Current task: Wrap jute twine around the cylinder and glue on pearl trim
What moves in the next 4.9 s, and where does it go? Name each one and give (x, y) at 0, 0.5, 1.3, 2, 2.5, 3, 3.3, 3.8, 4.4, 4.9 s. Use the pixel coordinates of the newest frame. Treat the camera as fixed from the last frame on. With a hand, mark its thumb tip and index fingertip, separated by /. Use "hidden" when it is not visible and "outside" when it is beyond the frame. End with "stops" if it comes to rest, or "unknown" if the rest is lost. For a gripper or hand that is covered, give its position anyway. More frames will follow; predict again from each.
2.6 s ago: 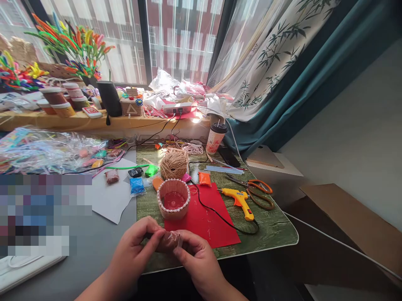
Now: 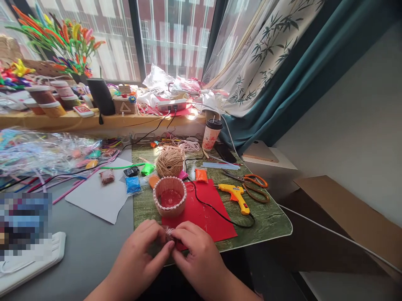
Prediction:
small clear plastic clay bag: (168, 235) (169, 234) (168, 242) (172, 236) (171, 240) (169, 236) (171, 240) (170, 230) (167, 236) (161, 225)
lump of brown modeling clay: (169, 237) (169, 237) (168, 243) (171, 237) (171, 240) (169, 238) (169, 242) (171, 232) (171, 236) (168, 225)
left hand: (170, 240)/(162, 250) (166, 236)/(164, 247) (165, 246)/(171, 239) (162, 230)/(158, 247) (160, 232)/(154, 251) (155, 228)/(153, 248) (159, 234)/(156, 251) (153, 229)/(149, 247) (154, 226)/(152, 245) (146, 224)/(146, 241)
right hand: (171, 245)/(166, 243) (171, 242)/(169, 241) (170, 253)/(166, 249) (176, 247)/(175, 238) (176, 249)/(177, 239) (178, 240)/(176, 234) (173, 255)/(173, 238) (190, 227)/(187, 225) (177, 248)/(181, 228) (201, 215)/(203, 216)

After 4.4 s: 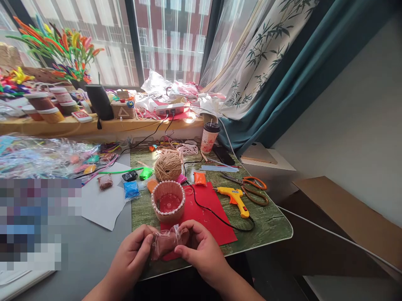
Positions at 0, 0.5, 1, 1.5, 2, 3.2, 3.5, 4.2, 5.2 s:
small clear plastic clay bag: (166, 242) (160, 232) (164, 244) (161, 238) (155, 228) (172, 253) (170, 258) (170, 249) (170, 246)
lump of brown modeling clay: (170, 242) (167, 231) (171, 244) (162, 239) (155, 230) (172, 255) (172, 260) (172, 252) (170, 248)
left hand: (152, 232)/(151, 252) (145, 230)/(145, 248) (148, 233)/(146, 250) (145, 222)/(147, 231) (141, 213)/(142, 226) (157, 242)/(156, 256) (158, 242)/(157, 255) (157, 235)/(157, 247) (154, 231)/(152, 244)
right hand: (176, 256)/(180, 234) (200, 220)/(203, 221) (189, 232)/(185, 222) (175, 249)/(185, 262) (194, 229)/(185, 222) (172, 274)/(168, 253) (172, 279)/(163, 260) (172, 269)/(163, 257) (178, 261)/(167, 251)

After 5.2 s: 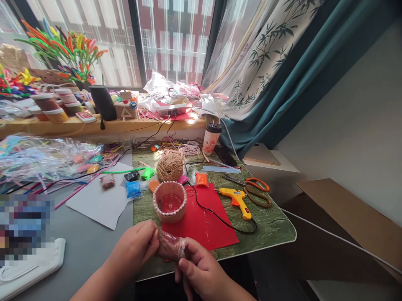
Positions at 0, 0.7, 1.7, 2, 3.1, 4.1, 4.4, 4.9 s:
small clear plastic clay bag: (171, 247) (172, 235) (179, 240) (179, 244) hidden (162, 245) (166, 252) (170, 253)
lump of brown modeling clay: (171, 248) (176, 238) (184, 241) (185, 240) hidden (210, 225) (204, 249) (186, 250)
left hand: (156, 231)/(153, 244) (167, 248)/(168, 242) (176, 250)/(181, 251) (173, 246)/(181, 249) (171, 259)/(181, 256) (158, 248)/(164, 241) (166, 251)/(171, 241) (168, 258)/(174, 244)
right hand: (179, 262)/(168, 252) (190, 237)/(184, 240) (185, 245)/(181, 248) (185, 238)/(182, 244) (179, 274)/(179, 271) (214, 219)/(213, 212) (199, 233)/(198, 233) (169, 259)/(175, 249)

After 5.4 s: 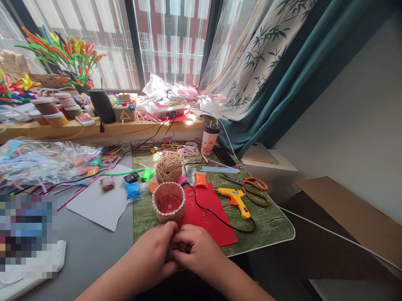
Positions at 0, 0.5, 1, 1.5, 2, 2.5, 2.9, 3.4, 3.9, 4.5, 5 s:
small clear plastic clay bag: (171, 249) (173, 243) (170, 246) (173, 238) (172, 242) (169, 230) (161, 228) (168, 237) (171, 242) stops
lump of brown modeling clay: (181, 247) (181, 242) (179, 247) (180, 241) (179, 243) (174, 233) (188, 226) (184, 240) (187, 246) stops
left hand: (171, 260)/(176, 244) (170, 249)/(177, 239) (175, 267)/(171, 244) (169, 227)/(165, 237) (169, 230)/(161, 235) (160, 222)/(156, 222) (152, 221)/(149, 219) (161, 226)/(157, 224) (166, 226)/(161, 226) stops
right hand: (173, 256)/(171, 256) (176, 249)/(176, 251) (172, 259)/(169, 260) (173, 251)/(168, 246) (176, 254)/(169, 247) (183, 237)/(179, 234) (207, 218)/(206, 209) (182, 242)/(176, 236) (177, 250)/(173, 251) (176, 257)/(167, 251) (173, 260)/(165, 252)

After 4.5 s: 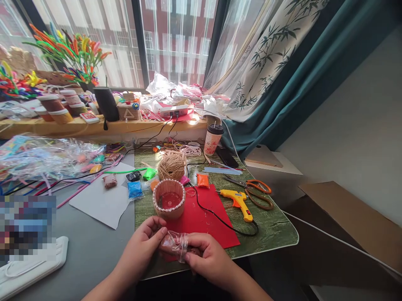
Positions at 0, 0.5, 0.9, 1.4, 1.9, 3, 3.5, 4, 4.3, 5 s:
small clear plastic clay bag: (174, 244) (172, 244) (174, 244) (178, 239) (176, 238) hidden (176, 252) (180, 231) stops
lump of brown modeling clay: (188, 248) (187, 250) (188, 249) (190, 244) (190, 244) hidden (189, 254) (191, 238) stops
left hand: (168, 226)/(164, 225) (170, 228)/(164, 228) (173, 233)/(166, 232) (170, 248)/(176, 240) (170, 257)/(187, 254) (166, 276)/(176, 265) (178, 273)/(178, 246) (177, 240)/(175, 247) (181, 238)/(177, 245) (167, 224)/(166, 231)
right hand: (178, 257)/(168, 252) (174, 261)/(167, 252) (172, 253)/(168, 253) (177, 239)/(176, 251) (174, 241)/(176, 251) (173, 273)/(179, 279) (175, 271)/(174, 266) (180, 237)/(174, 234) (179, 236)/(176, 240) (180, 238)/(177, 240)

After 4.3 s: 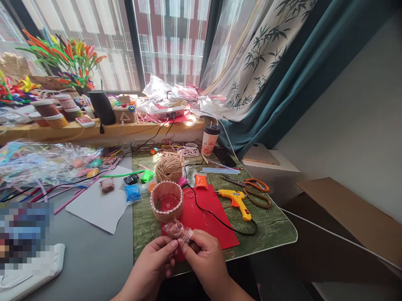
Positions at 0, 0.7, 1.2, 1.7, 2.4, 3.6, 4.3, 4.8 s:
small clear plastic clay bag: (178, 232) (178, 233) (180, 235) (177, 239) (180, 233) (178, 243) (177, 241) (176, 238)
lump of brown modeling clay: (190, 242) (192, 242) (192, 242) (190, 244) (199, 235) (195, 242) (191, 243) (192, 238)
left hand: (179, 240)/(176, 247) (165, 226)/(164, 234) (170, 234)/(165, 245) (172, 240)/(168, 249) (166, 235)/(165, 244) (175, 247)/(167, 255) (177, 245)/(172, 257) (169, 239)/(166, 250)
right hand: (177, 239)/(175, 243) (178, 241)/(176, 243) (178, 245)/(172, 234) (173, 253)/(168, 247) (188, 233)/(185, 228) (180, 248)/(179, 244) (176, 256)/(175, 243) (178, 252)/(181, 239)

